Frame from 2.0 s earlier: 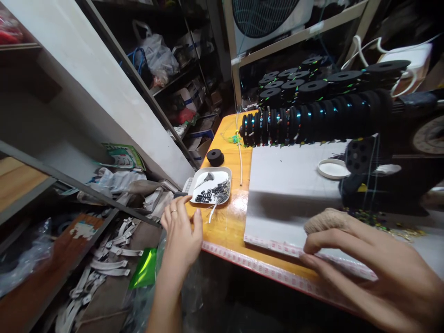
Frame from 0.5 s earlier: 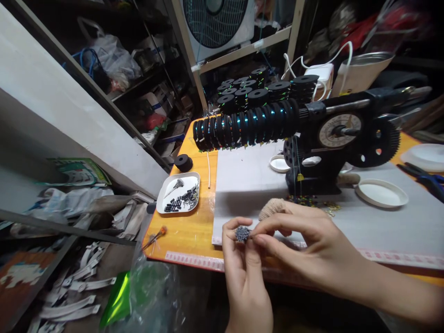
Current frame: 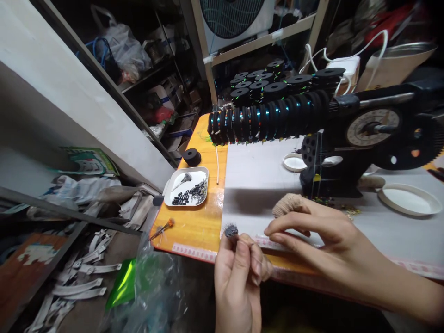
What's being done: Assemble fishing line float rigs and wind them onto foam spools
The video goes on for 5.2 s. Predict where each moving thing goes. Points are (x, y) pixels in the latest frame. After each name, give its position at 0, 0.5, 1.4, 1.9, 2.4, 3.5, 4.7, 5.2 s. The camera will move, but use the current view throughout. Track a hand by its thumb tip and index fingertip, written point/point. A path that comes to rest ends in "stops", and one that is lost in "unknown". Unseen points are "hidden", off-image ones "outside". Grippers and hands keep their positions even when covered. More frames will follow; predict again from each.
gray bunch of rubber line stoppers: (231, 231) (235, 245) (203, 256) hidden hidden (220, 226) (212, 248) (204, 252)
left hand: (243, 237)/(249, 254) (241, 245)/(247, 262) (212, 252)/(224, 257) (198, 179)/(200, 180) (203, 181)/(199, 181) (255, 226)/(250, 231) (252, 247)/(252, 256) unknown
right hand: (275, 230)/(270, 239) (276, 233)/(273, 244) (282, 243)/(276, 245) unknown

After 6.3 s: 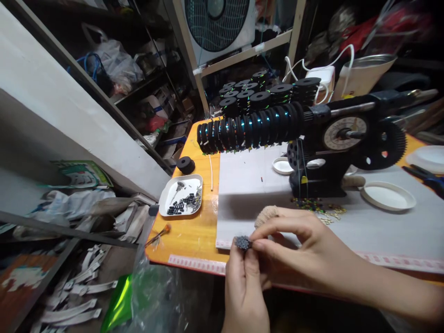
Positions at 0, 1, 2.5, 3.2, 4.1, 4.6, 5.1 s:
gray bunch of rubber line stoppers: (242, 243) (216, 259) (214, 265) (215, 273) (211, 275) (227, 271) (187, 249)
orange bunch of rubber line stoppers: (166, 229) (166, 229) (231, 250) (231, 255) (226, 256) (239, 253) (204, 239)
left hand: (251, 244)/(245, 236) (227, 254)/(240, 268) (234, 248)/(239, 266) (240, 254)/(245, 261) (234, 255)/(241, 268) (244, 251)/(247, 256) unknown
right hand: (254, 240)/(251, 249) (258, 244)/(255, 253) (255, 245)/(250, 252) (259, 248)/(255, 256) (257, 249)/(251, 254) (259, 257)/(250, 258) (267, 241)/(262, 253)

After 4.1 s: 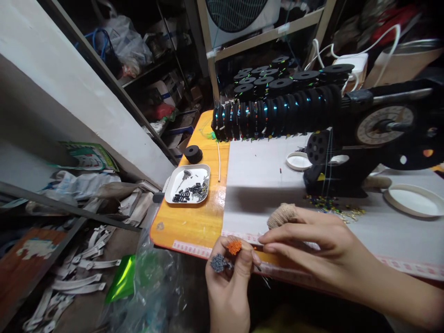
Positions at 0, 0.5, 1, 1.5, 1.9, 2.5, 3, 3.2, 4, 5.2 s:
gray bunch of rubber line stoppers: (219, 264) (234, 261) (193, 236) (165, 219) (218, 229) (245, 237) (227, 239) (229, 239) (226, 244) (236, 241)
orange bunch of rubber line stoppers: (234, 247) (248, 245) (209, 227) (184, 215) stops
left hand: (244, 246)/(249, 260) (254, 243)/(256, 248) unknown
right hand: (270, 243)/(263, 247) (271, 251)/(262, 251) (282, 236)/(276, 247) (272, 237)/(278, 249) (275, 237)/(268, 247) (275, 238)/(270, 245) (273, 240)/(266, 244) (272, 251)/(263, 246) (276, 245)/(265, 248) (276, 249)/(266, 250)

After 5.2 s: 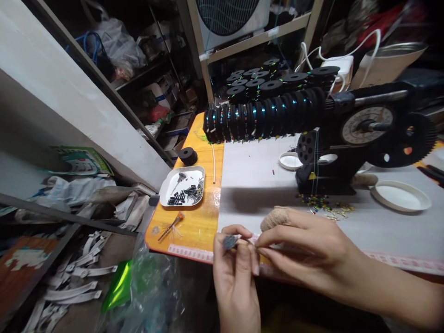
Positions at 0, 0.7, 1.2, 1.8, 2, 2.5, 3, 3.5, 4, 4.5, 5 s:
gray bunch of rubber line stoppers: (230, 242) (221, 273) (211, 308) (249, 238) (250, 240) (235, 259) (244, 259) (244, 257) (220, 252) (124, 242) (160, 229)
left hand: (242, 243)/(244, 246) (210, 287)/(216, 299) (228, 291)/(227, 291) (261, 241)/(257, 241) (261, 241)/(257, 239) (238, 252)/(246, 268) (243, 253)/(250, 267) (243, 252)/(249, 266) (236, 247)/(243, 254) (164, 226)/(161, 234) (197, 178)/(194, 178)
right hand: (268, 249)/(258, 250) (283, 236)/(273, 244) (278, 249)/(263, 254) (269, 232)/(264, 241) (269, 236)/(263, 243) (266, 251)/(259, 253) (265, 252)/(261, 253) (266, 249)/(261, 251) (273, 239)/(263, 248) (275, 238)/(271, 245) (270, 244)/(263, 249)

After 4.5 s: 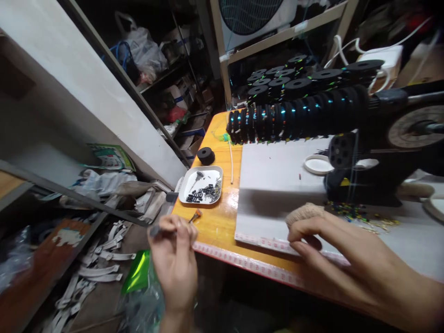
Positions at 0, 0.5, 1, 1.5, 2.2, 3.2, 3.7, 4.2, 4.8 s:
gray bunch of rubber line stoppers: (154, 231) (184, 223) (207, 216) (227, 249) (226, 257) (228, 257) hidden hidden (257, 243)
small black swivel connector: hidden hidden (247, 215) (278, 252) (278, 252) (288, 214) (293, 197) (292, 183) (308, 181)
left hand: (188, 221)/(185, 227) (214, 177)/(212, 177) (243, 211)/(240, 210) (272, 250)/(262, 243) (274, 254)/(267, 248) (270, 250)/(272, 258) (283, 291)/(300, 312) unknown
right hand: (301, 244)/(297, 250) (295, 250)/(288, 254) (297, 239)/(295, 249) (299, 256)/(314, 272) (295, 253)/(295, 260) (323, 276)/(295, 257) (310, 194)/(295, 193) (295, 269)/(283, 282) (296, 246)/(286, 249)

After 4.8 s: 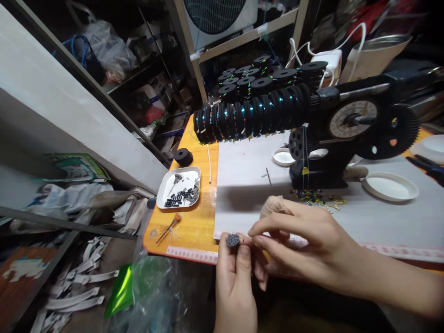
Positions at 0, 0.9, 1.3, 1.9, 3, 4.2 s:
gray bunch of rubber line stoppers: (232, 240) (238, 247) (239, 244) hidden hidden (226, 262)
orange bunch of rubber line stoppers: (176, 220) (176, 220) (176, 220) (176, 220) (176, 220) (244, 246)
small black float seat tube: (264, 176) (264, 176) (264, 176) hidden (247, 173) (252, 166)
small black swivel connector: (268, 176) (268, 176) (268, 176) (268, 176) (242, 182) (249, 171)
left hand: (245, 242)/(252, 245) (244, 247)/(246, 252) (243, 247)/(237, 237) (197, 258)/(199, 262) unknown
right hand: (263, 239)/(254, 243) (256, 243)/(250, 243) (258, 251)/(247, 242) (271, 224)/(267, 236) (282, 134)/(262, 142) (254, 247)/(247, 247)

